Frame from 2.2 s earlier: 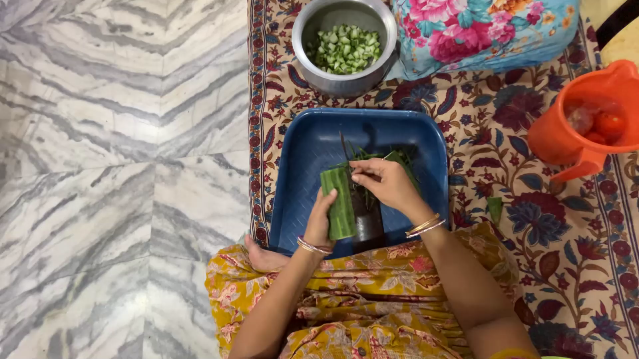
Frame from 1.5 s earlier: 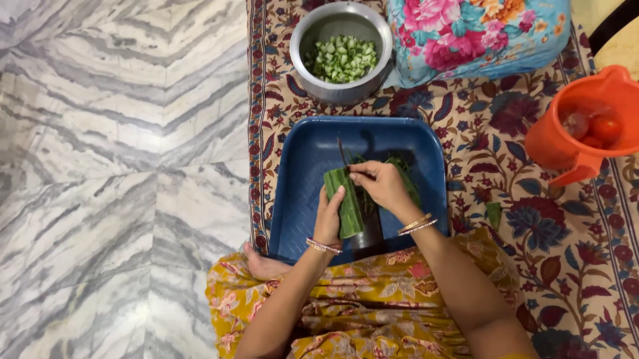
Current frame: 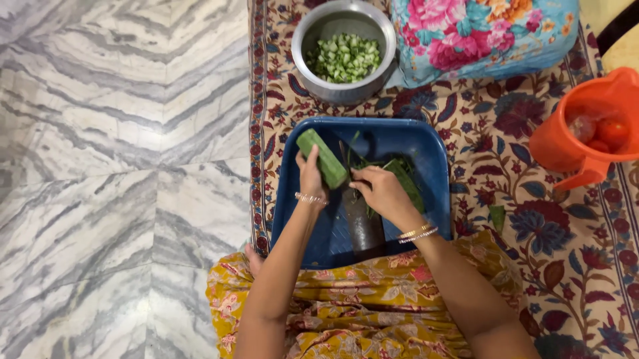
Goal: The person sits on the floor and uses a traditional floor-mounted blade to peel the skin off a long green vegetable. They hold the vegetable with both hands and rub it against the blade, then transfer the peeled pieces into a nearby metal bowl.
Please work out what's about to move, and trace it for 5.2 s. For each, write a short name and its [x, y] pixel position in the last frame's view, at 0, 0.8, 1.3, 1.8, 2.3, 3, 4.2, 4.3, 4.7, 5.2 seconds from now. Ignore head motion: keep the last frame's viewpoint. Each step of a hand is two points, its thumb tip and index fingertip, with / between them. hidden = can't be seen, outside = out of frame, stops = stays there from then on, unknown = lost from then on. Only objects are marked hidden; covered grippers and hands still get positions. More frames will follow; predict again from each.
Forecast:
green ridge gourd piece: [321, 159] [338, 209] [344, 196] [339, 179] [335, 165] [337, 166] [344, 207] [344, 207] [344, 194] [337, 171]
left hand: [314, 146]/[307, 146] [339, 193]/[333, 180] [340, 176]/[337, 169] [334, 159]/[331, 154] [329, 144]/[325, 143] [332, 144]/[326, 145] [344, 192]/[341, 178] [344, 190]/[341, 177] [341, 176]/[338, 168] [332, 152]/[329, 149]
right hand: [351, 183]/[352, 171] [352, 178]/[349, 172] [357, 174]/[354, 162] [360, 189]/[356, 175] [359, 188]/[355, 174] [362, 188]/[359, 176] [357, 181]/[354, 173] [357, 179]/[354, 171] [363, 188]/[358, 172] [363, 200]/[358, 170]

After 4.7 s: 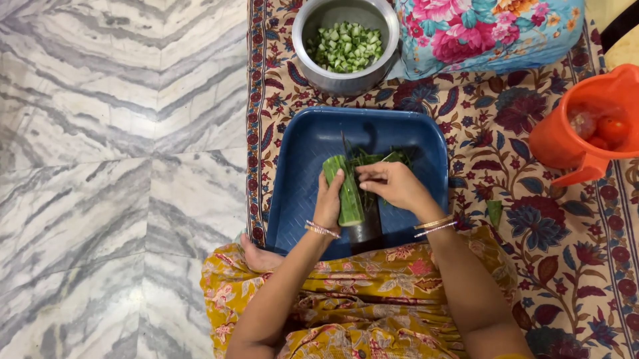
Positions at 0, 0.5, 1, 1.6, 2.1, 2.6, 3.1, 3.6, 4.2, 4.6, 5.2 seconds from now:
green ridge gourd piece: [343, 190] [336, 168] [331, 152] [326, 185] [333, 181] [336, 169] [329, 149] [331, 194] [343, 200] [344, 188] [341, 169]
left hand: [340, 172]/[337, 164] [331, 148]/[328, 146] [328, 132]/[322, 130] [315, 167]/[335, 169] [329, 166]/[315, 154] [334, 151]/[310, 144] [328, 133]/[303, 129] [322, 175]/[334, 172] [342, 186]/[333, 170] [339, 168]/[332, 159] [336, 148]/[331, 143]
right hand: [363, 185]/[357, 169] [362, 197]/[358, 167] [355, 178]/[357, 167] [374, 186]/[366, 165] [356, 215]/[346, 171] [357, 198]/[352, 169] [353, 176]/[356, 164] [371, 179]/[368, 161] [356, 172]/[354, 166] [360, 176]/[357, 163] [363, 189]/[358, 172]

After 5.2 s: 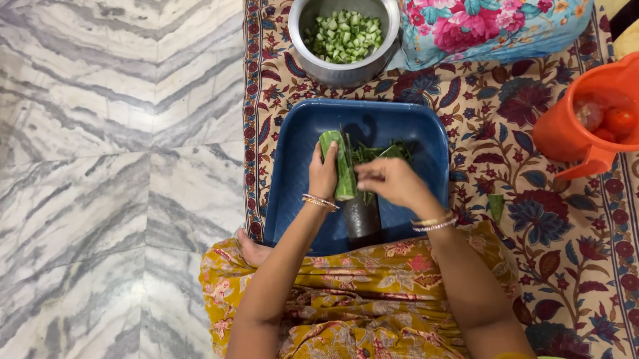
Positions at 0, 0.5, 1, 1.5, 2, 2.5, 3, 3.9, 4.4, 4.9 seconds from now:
green ridge gourd piece: [338, 166] [334, 154] [321, 155] [336, 197] [346, 194] [341, 172] [339, 159] [335, 149] [325, 151] [330, 190]
left hand: [333, 144]/[328, 139] [327, 132]/[326, 127] [302, 139]/[325, 137] [335, 180]/[339, 168] [345, 176]/[339, 163] [339, 152]/[339, 145] [336, 137]/[339, 134] [331, 127]/[331, 127] [305, 136]/[321, 133] [313, 172]/[339, 173]
right hand: [361, 187]/[356, 169] [358, 179]/[354, 163] [352, 174]/[351, 163] [353, 172]/[351, 158] [356, 168]/[354, 159] [361, 180]/[355, 164] [359, 195]/[356, 170] [362, 174]/[358, 160] [358, 173]/[360, 158] [379, 185]/[377, 173]

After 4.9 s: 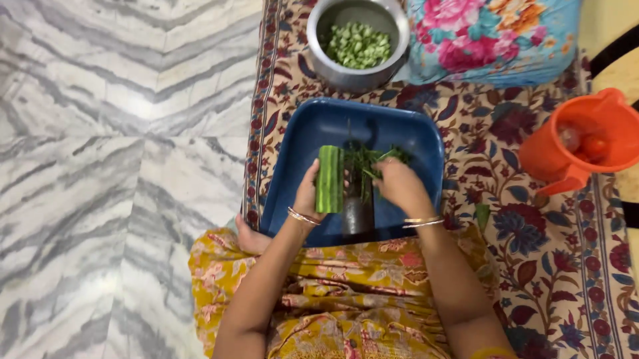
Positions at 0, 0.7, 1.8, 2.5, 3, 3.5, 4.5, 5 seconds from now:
green ridge gourd piece: [329, 179] [349, 194] [350, 161] [346, 158] [333, 149] [335, 180] [349, 178] [351, 176]
left hand: [316, 161]/[340, 165] [352, 179]/[339, 163] [350, 140]/[340, 136] [343, 136]/[335, 133] [317, 130]/[338, 130] [324, 161]/[342, 163] [345, 159]/[338, 155] [348, 154]/[340, 152]
right hand: [376, 180]/[374, 170] [363, 168]/[361, 162] [367, 169]/[365, 159] [365, 185]/[362, 165] [359, 173]/[364, 157] [373, 169]/[375, 150] [366, 174]/[363, 160] [363, 168]/[362, 158]

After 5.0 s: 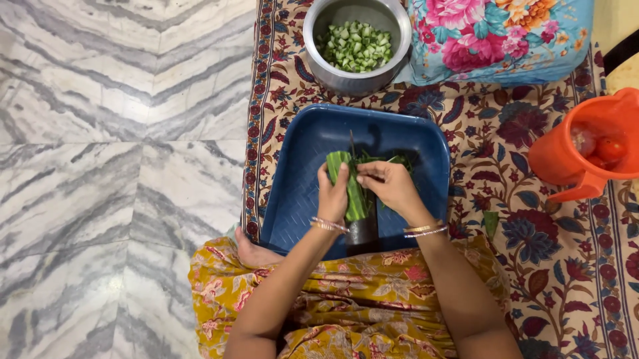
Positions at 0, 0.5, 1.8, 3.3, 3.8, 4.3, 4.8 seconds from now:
green ridge gourd piece: [347, 185] [343, 183] [324, 163] [348, 181] [343, 166] [335, 155] [336, 198]
left hand: [344, 164]/[335, 160] [339, 162]/[333, 159] [307, 147]/[332, 149] [345, 160]/[339, 149] [340, 146]/[332, 140] [330, 136]/[316, 131] [317, 182]/[331, 171]
right hand: [359, 178]/[358, 167] [365, 217]/[355, 171] [357, 186]/[360, 177] [362, 177]/[359, 167] [359, 199]/[357, 178] [356, 184]/[358, 168] [405, 178]/[410, 165]

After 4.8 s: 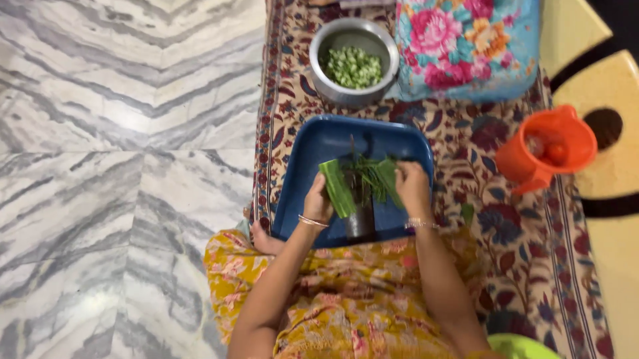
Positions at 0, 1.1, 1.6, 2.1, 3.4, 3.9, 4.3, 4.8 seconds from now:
green ridge gourd piece: [337, 188] [356, 196] [355, 173] [387, 175] [352, 191] [351, 185] [350, 175] [344, 173]
left hand: [322, 174]/[332, 167] [353, 179]/[348, 170] [347, 154]/[347, 151] [318, 158]/[322, 155] [347, 173]/[349, 166] [349, 191]/[350, 187] [353, 190]/[353, 187] [348, 190]/[344, 177]
right hand: [394, 171]/[397, 161] [364, 178]/[362, 165] [361, 151]/[357, 146] [401, 156]/[381, 150] [358, 171]/[356, 163] [362, 196]/[360, 190] [363, 188]/[359, 182] [367, 185]/[364, 176]

